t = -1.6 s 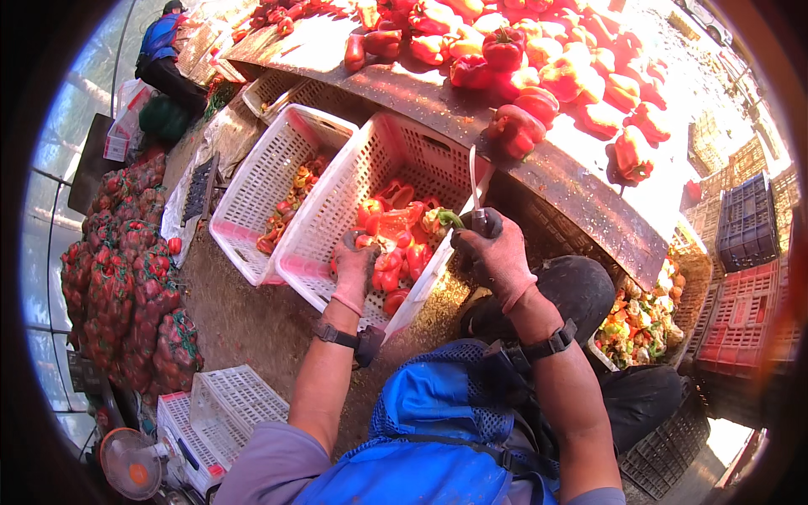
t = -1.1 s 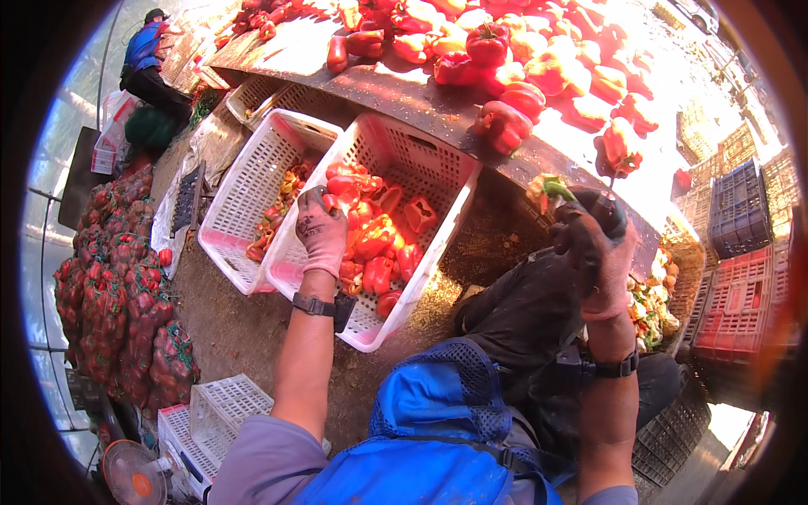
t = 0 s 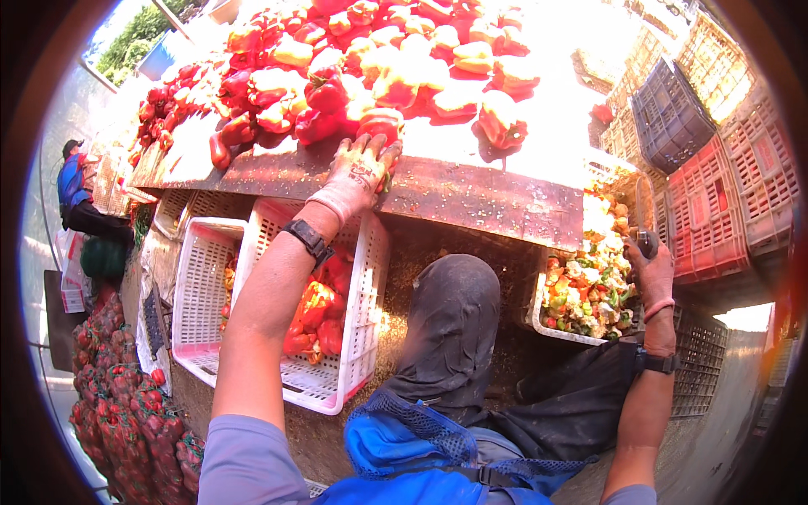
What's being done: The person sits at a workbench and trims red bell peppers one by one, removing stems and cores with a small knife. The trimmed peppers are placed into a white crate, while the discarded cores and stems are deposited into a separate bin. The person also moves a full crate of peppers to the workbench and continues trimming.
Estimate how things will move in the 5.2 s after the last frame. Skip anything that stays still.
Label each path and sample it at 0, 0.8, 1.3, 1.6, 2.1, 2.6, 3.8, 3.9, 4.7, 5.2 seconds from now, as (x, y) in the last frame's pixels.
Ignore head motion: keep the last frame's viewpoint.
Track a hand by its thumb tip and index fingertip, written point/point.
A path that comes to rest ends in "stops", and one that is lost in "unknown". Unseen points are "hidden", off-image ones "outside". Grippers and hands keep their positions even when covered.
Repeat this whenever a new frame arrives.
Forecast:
small curved knife: (645, 234) (609, 235) (575, 233) (558, 230) (545, 237) (563, 241) (602, 215) (606, 216) (615, 220) (605, 216)
red bell pepper: (376, 158) (403, 164) (619, 214) (621, 211) (601, 206) (577, 176) (640, 236) (641, 236) (646, 249) (622, 230)
left hand: (373, 188)/(396, 141) (392, 177)/(375, 140) (532, 223)/(524, 153) (541, 226)/(528, 162) (535, 217)/(520, 161) (490, 162)/(474, 123) (574, 237)/(571, 198) (574, 238)/(572, 203) (561, 228)/(563, 193) (572, 225)/(552, 169)
right hand: (627, 242)/(632, 241) (594, 240)/(586, 222) (575, 266)/(558, 256) (559, 265)/(554, 255) (539, 259)/(539, 251) (554, 268)/(550, 260) (569, 255)/(568, 217) (574, 261)/(571, 221) (581, 259)/(576, 230) (571, 251)/(573, 221)

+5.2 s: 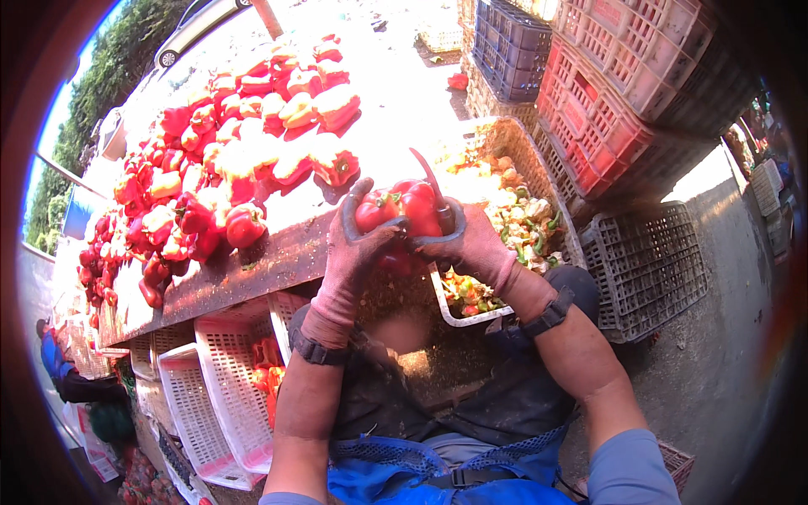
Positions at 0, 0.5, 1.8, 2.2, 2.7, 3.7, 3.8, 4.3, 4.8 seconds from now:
small curved knife: (438, 196) (444, 196) (437, 194) (437, 200) (432, 206) (489, 184) (476, 183) (443, 209) (428, 225)
red bell pepper: (399, 221) (397, 232) (426, 229) (423, 234) (408, 230) (306, 252) (262, 291) (245, 354) hidden
left hand: (400, 228)/(370, 185) (386, 251)/(380, 232) (439, 260)/(429, 184) (429, 264)/(421, 186) (405, 252)/(401, 187) (283, 267)/(264, 237) (241, 306)/(221, 279) (257, 364)/(225, 351) (251, 293)/(221, 273)
right hand: (412, 251)/(415, 217) (427, 248)/(423, 228) (420, 236)/(428, 250) (421, 239)/(422, 245) (422, 240)/(417, 229) (468, 195)/(473, 196) (462, 204)/(467, 199) (434, 232)/(438, 219) (428, 248)/(431, 229)

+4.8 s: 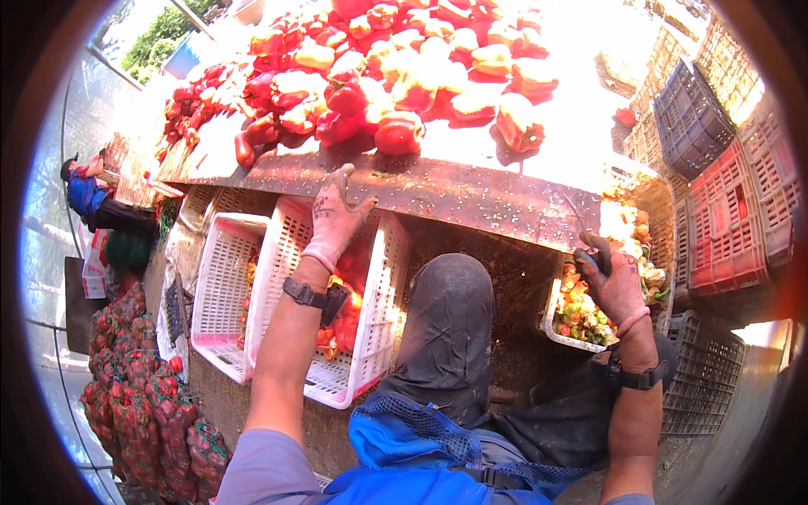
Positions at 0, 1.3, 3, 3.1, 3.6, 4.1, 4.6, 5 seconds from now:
small curved knife: (586, 237) (587, 222) (604, 230) (608, 233) (618, 227) (627, 223) (638, 234) (620, 258)
red bell pepper: (399, 134) (545, 170) (580, 238) (583, 242) (580, 251) (583, 237) (584, 257) (579, 252)
left hand: (368, 201)/(347, 166) (536, 204)/(534, 125) (574, 258)/(576, 209) (573, 261)/(578, 214) (562, 249)/(575, 218) (573, 239)/(564, 206) (565, 272)/(575, 232) (552, 268)/(557, 231)
right hand: (578, 258)/(584, 242) (582, 255)/(578, 229) (571, 276)/(578, 226) (578, 275)/(579, 230) (590, 268)/(583, 238) (593, 251)/(596, 228) (608, 264)/(607, 243) (594, 268)/(608, 250)

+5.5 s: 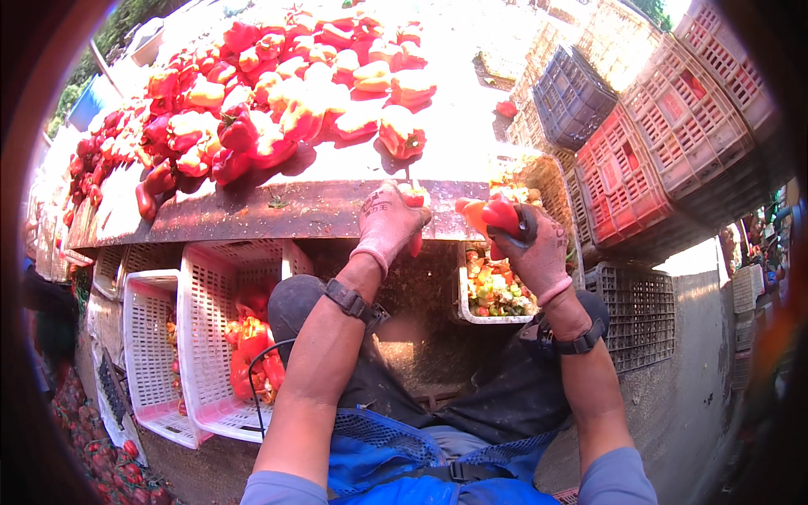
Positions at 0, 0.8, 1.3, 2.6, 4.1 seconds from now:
small curved knife: (523, 221) (480, 160) (476, 198) (501, 208) (556, 198)
red bell pepper: (412, 208) (414, 186) (460, 227) (473, 229) (494, 229)
left hand: (430, 213)/(406, 204) (435, 204)/(401, 167) (465, 245)/(454, 188) (489, 254)/(485, 198) (502, 207)/(499, 198)
right hand: (490, 232)/(504, 214) (449, 179)/(455, 175) (455, 234)/(455, 212) (485, 218)/(474, 219) (538, 202)/(530, 202)

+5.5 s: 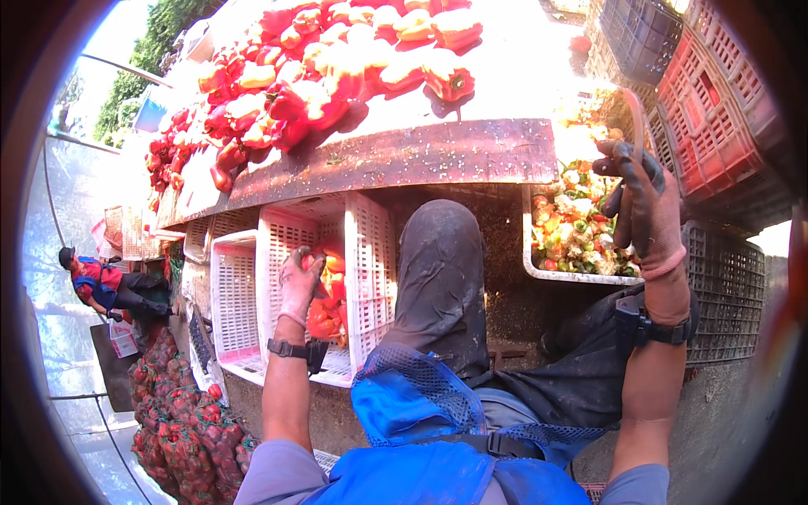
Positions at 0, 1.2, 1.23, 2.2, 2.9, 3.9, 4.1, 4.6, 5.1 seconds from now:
small curved knife: (635, 145) (565, 151) (565, 151) (556, 148) (540, 161) (525, 160) (503, 169) (532, 158) (539, 160)
red bell pepper: (447, 76) (452, 81) (454, 82) (498, 146) (518, 145) (567, 146) (571, 142) (466, 115) (536, 143)
left hand: (322, 257)/(307, 249) (453, 93)/(434, 92) (453, 93)/(434, 92) (501, 156)/(483, 128) (511, 184)/(481, 115) (539, 171)/(527, 125) (528, 158)/(514, 112) (444, 117)/(448, 96) (521, 162)/(532, 150)
right hand: (621, 148)/(605, 149) (555, 177)/(559, 163) (554, 176)/(558, 164) (543, 154)/(545, 168) (533, 172)/(530, 186) (515, 163)/(518, 175) (499, 179)/(504, 187) (511, 170)/(523, 177) (500, 179)/(512, 158)

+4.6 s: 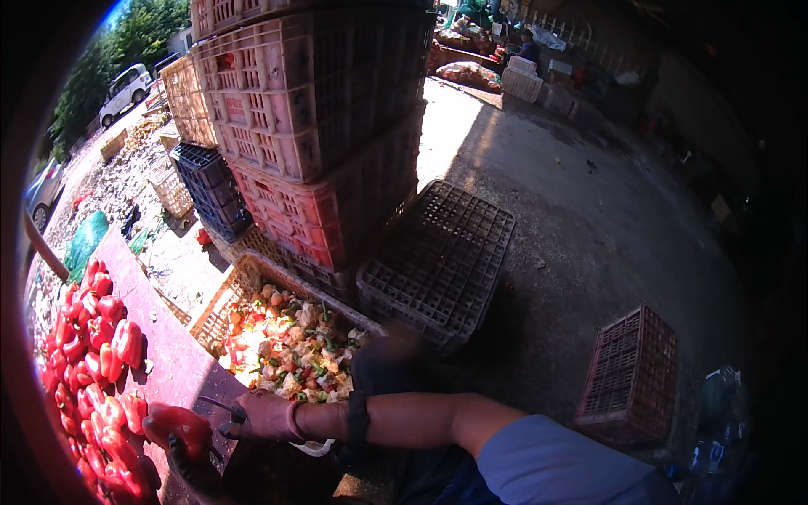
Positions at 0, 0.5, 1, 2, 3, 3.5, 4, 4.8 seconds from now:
small curved knife: (229, 409) (232, 406) (244, 403) hidden hidden hidden (219, 381) outside
red bell pepper: (178, 429) (207, 420) (226, 428) (235, 427) (223, 425) (222, 422) (203, 443) outside
left hand: (175, 437)/(165, 415) (219, 434)/(219, 411) (230, 441)/(223, 425) (231, 441)/(221, 423) (220, 437)/(232, 419) (214, 439)/(226, 421) (212, 476)/(208, 459) outside
right hand: (227, 435)/(241, 422) (228, 448)/(224, 420) (247, 445)/(239, 425) (245, 432)/(254, 427) (240, 436)/(237, 420) (236, 424)/(229, 402) (223, 418)/(216, 407) outside

